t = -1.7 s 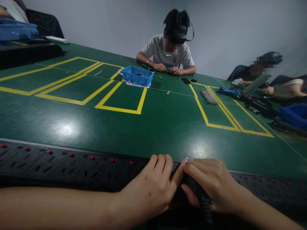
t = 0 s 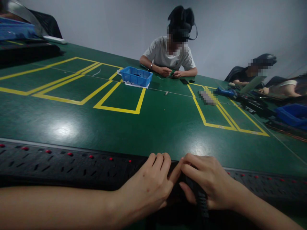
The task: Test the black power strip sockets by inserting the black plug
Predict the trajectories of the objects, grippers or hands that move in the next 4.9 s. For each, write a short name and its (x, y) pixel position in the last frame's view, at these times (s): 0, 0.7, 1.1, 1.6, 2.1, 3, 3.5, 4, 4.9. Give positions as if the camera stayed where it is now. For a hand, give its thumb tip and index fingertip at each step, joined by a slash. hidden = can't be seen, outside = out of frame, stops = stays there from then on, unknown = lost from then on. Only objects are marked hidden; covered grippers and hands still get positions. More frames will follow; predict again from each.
left hand: (171, 193)/(181, 159) (172, 191)/(183, 155) (172, 188)/(184, 153) (172, 190)/(185, 154) (172, 188)/(185, 153) (171, 191)/(185, 154) stops

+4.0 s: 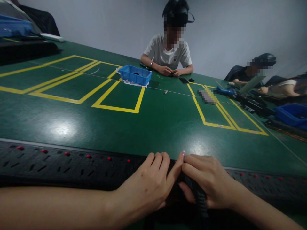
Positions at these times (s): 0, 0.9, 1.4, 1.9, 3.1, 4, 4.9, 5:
black plug with cord: (189, 181) (189, 181) (189, 181) (242, 176) (167, 181) (169, 183) (195, 188) (198, 186)
left hand: (171, 191)/(184, 154) (172, 193)/(183, 155) (170, 188)/(184, 154) (173, 185)/(188, 160) (162, 198)/(165, 159) (158, 202)/(152, 156) (183, 199)/(193, 161) (181, 194)/(193, 160)
right hand: (184, 180)/(182, 177) (184, 180)/(182, 177) (183, 182)/(182, 176) (241, 174)/(224, 160) (167, 181)/(170, 172) (170, 178)/(168, 174) (191, 187)/(191, 185) (193, 183)/(192, 182)

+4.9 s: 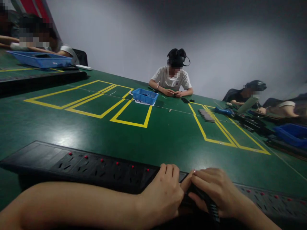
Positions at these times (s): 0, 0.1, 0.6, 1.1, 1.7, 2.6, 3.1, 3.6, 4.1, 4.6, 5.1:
left hand: (188, 204)/(194, 167) (186, 200)/(194, 167) (175, 196)/(195, 169) (183, 204)/(195, 168) (185, 206)/(195, 167) (185, 204)/(194, 166) (187, 203)/(194, 167) (185, 202)/(194, 167) stops

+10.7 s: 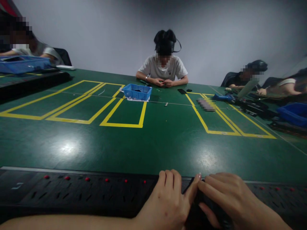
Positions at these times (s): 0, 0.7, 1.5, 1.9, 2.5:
black plug with cord: (207, 201) (208, 198) (253, 203) (220, 201) (188, 211)
left hand: (192, 214)/(200, 174) (202, 224)/(200, 175) outside/(203, 180) outside/(168, 168) (173, 225)/(168, 170)
right hand: (204, 197)/(200, 194) (205, 198)/(200, 194) (231, 196)/(243, 178) (208, 197)/(208, 191) (188, 199)/(186, 192)

